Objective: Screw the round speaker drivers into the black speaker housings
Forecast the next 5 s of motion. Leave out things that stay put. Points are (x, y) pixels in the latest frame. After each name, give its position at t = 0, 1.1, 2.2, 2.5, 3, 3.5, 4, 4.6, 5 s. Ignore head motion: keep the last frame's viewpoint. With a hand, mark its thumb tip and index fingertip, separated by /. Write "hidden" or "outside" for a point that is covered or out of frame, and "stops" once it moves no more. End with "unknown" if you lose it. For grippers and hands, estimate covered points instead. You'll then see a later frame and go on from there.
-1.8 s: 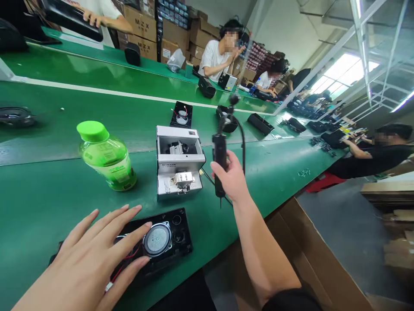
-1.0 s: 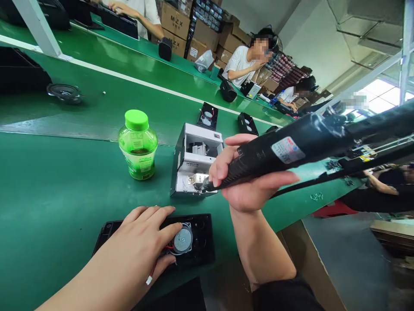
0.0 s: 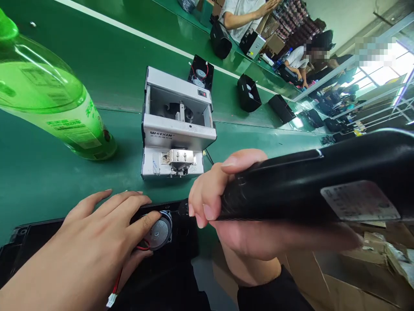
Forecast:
black speaker housing with two round drivers: (110, 251) (112, 245) (120, 237) (117, 240) (104, 258) (104, 258) (104, 258) (107, 243) (108, 240)
left hand: (141, 232)/(160, 221) (142, 237)/(157, 227) (148, 234)/(157, 221) (150, 241)/(163, 214) (159, 237)/(173, 225) (173, 302)/outside (134, 305)/(170, 254) (145, 231)/(160, 221) (147, 232)/(160, 220)

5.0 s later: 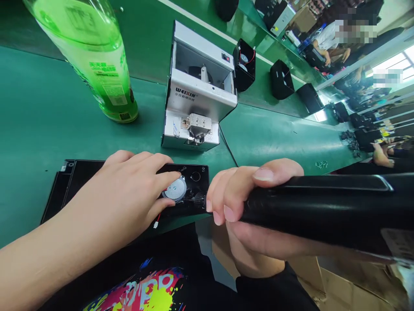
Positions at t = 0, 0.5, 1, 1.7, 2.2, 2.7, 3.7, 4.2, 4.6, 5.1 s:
black speaker housing with two round drivers: (131, 192) (134, 194) (135, 197) (140, 197) (139, 196) (138, 194) (144, 193) (144, 191) (143, 192) (143, 195)
left hand: (163, 191)/(175, 183) (163, 194)/(175, 183) (161, 192)/(173, 184) (180, 233)/(180, 202) (154, 219)/(167, 211) (154, 215)/(167, 208) (117, 194)/(136, 178) (115, 194)/(138, 179) (113, 194)/(139, 178) (115, 197)/(137, 181)
right hand: (350, 196)/(261, 182) (288, 237)/(221, 244) unknown

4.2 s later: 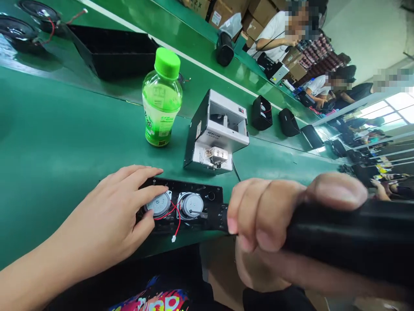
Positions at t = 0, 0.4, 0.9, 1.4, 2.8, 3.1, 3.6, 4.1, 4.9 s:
black electric screwdriver: (306, 181) (265, 229) (252, 264) (260, 287) (270, 132) (261, 134) (254, 141) (233, 155) (336, 116)
left hand: (149, 205)/(165, 194) (149, 205)/(166, 193) (151, 208)/(164, 195) (146, 213)/(164, 199) (148, 206)/(162, 198) stops

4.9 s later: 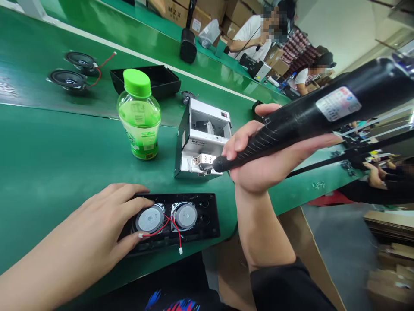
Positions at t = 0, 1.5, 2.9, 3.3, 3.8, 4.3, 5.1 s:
black electric screwdriver: (298, 121) (200, 270) (286, 123) (218, 157) (187, 167) (193, 170) (289, 121)
black speaker housing with two round drivers: (165, 222) (164, 218) (181, 221) (179, 221) (178, 221) (178, 219) (181, 222)
left hand: (137, 222)/(150, 210) (145, 229)/(154, 218) (157, 243)/(141, 185) (165, 250)/(146, 187) (164, 252)/(144, 188) (166, 247)/(148, 187) (157, 240)/(142, 186)
right hand: (410, 105)/(250, 114) (195, 244)/(157, 254) (374, 120)/(255, 113) unknown

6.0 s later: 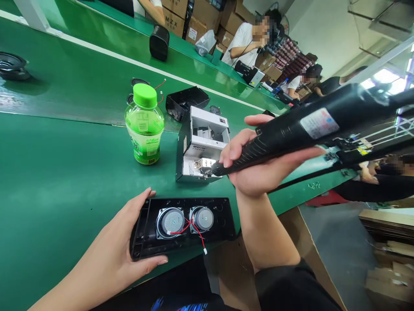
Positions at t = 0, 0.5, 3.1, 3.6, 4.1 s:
black electric screwdriver: (291, 134) hidden hidden (225, 181) (225, 181)
black speaker housing with two round drivers: (184, 225) (183, 224) outside (76, 105) (115, 83)
left hand: (161, 245)/(146, 191) (169, 250)/(150, 190) unknown

